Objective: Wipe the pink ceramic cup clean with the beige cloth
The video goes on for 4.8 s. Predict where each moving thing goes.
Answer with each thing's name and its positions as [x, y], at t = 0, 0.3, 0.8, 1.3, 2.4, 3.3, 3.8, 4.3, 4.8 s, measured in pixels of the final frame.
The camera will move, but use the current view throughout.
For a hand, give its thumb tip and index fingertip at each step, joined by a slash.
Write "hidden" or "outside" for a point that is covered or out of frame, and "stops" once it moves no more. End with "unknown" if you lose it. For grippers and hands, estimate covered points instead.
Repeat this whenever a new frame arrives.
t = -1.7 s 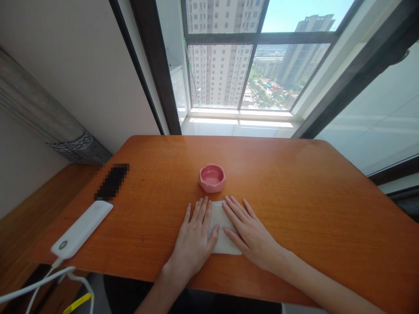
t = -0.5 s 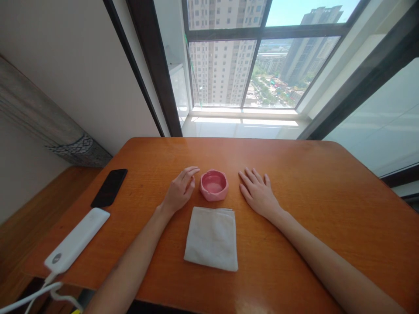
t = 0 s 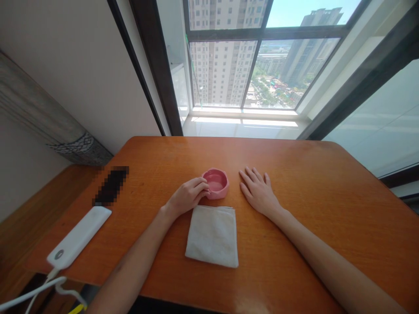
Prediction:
pink ceramic cup: [215, 184] [202, 171] [154, 159] stops
beige cloth: [213, 235] [213, 235] [213, 235] [213, 235] [141, 180] [148, 194] stops
left hand: [209, 191]/[210, 192] [198, 179]/[198, 180] [154, 165]/[155, 167] [157, 165]/[156, 162] [137, 196]/[138, 196] [195, 175]/[197, 164] [200, 176]/[199, 164] stops

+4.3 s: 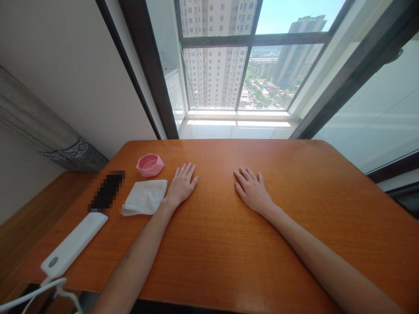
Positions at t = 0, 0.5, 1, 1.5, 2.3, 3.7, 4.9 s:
pink ceramic cup: [150, 165] [150, 165] [150, 165] [150, 165] [177, 157] [212, 181] [212, 181]
beige cloth: [145, 197] [145, 197] [145, 197] [145, 197] [145, 197] [147, 198] [234, 198]
left hand: [196, 177]/[195, 166] [196, 177]/[194, 167] [196, 177]/[195, 167] [165, 166]/[165, 159] [178, 169]/[179, 168] [158, 181]/[168, 175] [218, 178]/[218, 174]
right hand: [237, 183]/[234, 173] [237, 183]/[234, 172] [237, 183]/[234, 172] [237, 183]/[234, 173] [237, 183]/[234, 173] [241, 181]/[236, 182] [254, 176]/[230, 178]

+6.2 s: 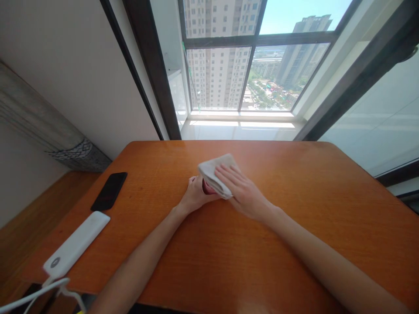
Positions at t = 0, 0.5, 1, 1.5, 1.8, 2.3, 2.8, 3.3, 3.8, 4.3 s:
pink ceramic cup: [213, 185] [216, 183] [220, 198] [211, 200] [211, 197] [214, 193] [207, 200] [211, 198] [214, 196] [209, 199]
beige cloth: [219, 174] [213, 191] [233, 199] [224, 214] [218, 217] [233, 195] [227, 202] [222, 211] [233, 201] [229, 203]
left hand: [221, 196]/[214, 175] [217, 199]/[210, 170] [225, 220]/[228, 199] [203, 200]/[212, 184] [203, 189]/[212, 181] [215, 213]/[202, 174] [201, 209]/[205, 183] [202, 194]/[210, 179] [216, 220]/[206, 178] [206, 212]/[207, 184]
right hand: [226, 192]/[218, 173] [220, 198]/[217, 198] [227, 181]/[218, 184] [218, 215]/[221, 223] [224, 223]/[217, 226] [215, 199]/[219, 197] [218, 222]/[214, 212] [213, 226]/[223, 225] [218, 200]/[218, 196] [219, 211]/[219, 208]

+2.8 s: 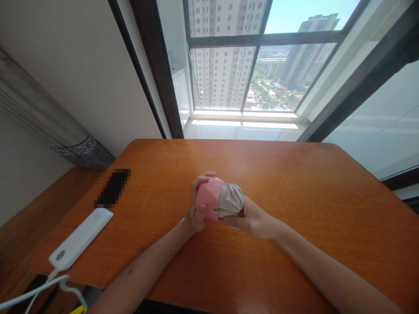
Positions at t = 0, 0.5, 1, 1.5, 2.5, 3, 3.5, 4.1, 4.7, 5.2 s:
pink ceramic cup: [209, 198] [213, 196] [217, 194] [212, 197] [221, 197] [214, 200] [225, 193] [215, 197] [221, 197] [219, 198]
beige cloth: [230, 200] [225, 209] [236, 198] [232, 201] [240, 199] [223, 218] [245, 194] [233, 208] [241, 197] [240, 200]
left hand: [203, 206]/[207, 181] [205, 192]/[213, 178] [219, 217]/[209, 176] [208, 210]/[210, 182] [228, 224]/[219, 184] [205, 198]/[217, 181] [223, 225]/[213, 176] [210, 202]/[215, 180] [218, 215]/[213, 173] [224, 223]/[216, 186]
right hand: [220, 220]/[217, 210] [215, 223]/[225, 223] [221, 198]/[221, 195] [221, 209]/[221, 206] [228, 187]/[223, 189] [223, 216]/[226, 228] [231, 193]/[233, 193] [226, 209]/[230, 219] [228, 197]/[234, 205] [222, 205]/[230, 207]

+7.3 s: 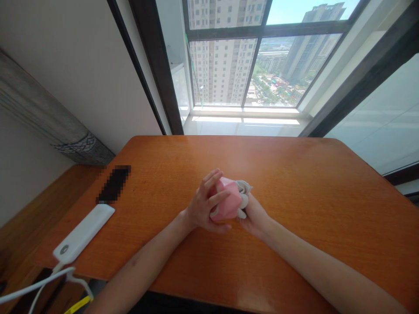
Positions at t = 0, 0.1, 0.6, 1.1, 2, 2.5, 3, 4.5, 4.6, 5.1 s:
pink ceramic cup: [226, 199] [225, 199] [220, 199] [225, 192] [214, 204] [227, 191] hidden hidden [210, 194] [220, 196]
beige cloth: hidden [242, 198] [227, 214] [242, 192] [224, 218] [246, 189] [229, 209] [228, 188] [233, 200] [240, 194]
left hand: [230, 234]/[228, 194] [229, 226]/[229, 194] [212, 188]/[226, 181] [233, 225]/[225, 180] [215, 181]/[228, 189] [231, 227]/[221, 178] unknown

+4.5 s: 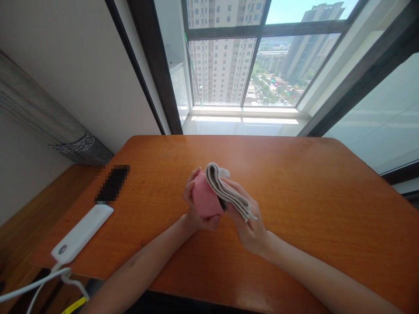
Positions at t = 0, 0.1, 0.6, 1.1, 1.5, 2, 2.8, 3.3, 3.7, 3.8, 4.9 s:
pink ceramic cup: hidden [209, 194] [219, 195] [226, 198] [223, 194] [221, 197] [219, 196] [218, 195] [226, 195] [221, 193] [219, 199]
beige cloth: [226, 188] [232, 200] [239, 194] [238, 199] [236, 198] [233, 219] [239, 194] [235, 207] [242, 196] [242, 193] [229, 215]
right hand: [225, 209]/[215, 185] [224, 209]/[212, 194] [224, 189]/[220, 184] [232, 180]/[224, 181] [241, 178]/[223, 188] [210, 225]/[222, 221] [226, 193]/[221, 189] [214, 210]/[226, 213] [233, 175]/[228, 182] [229, 185]/[228, 191] [210, 230]/[225, 222]

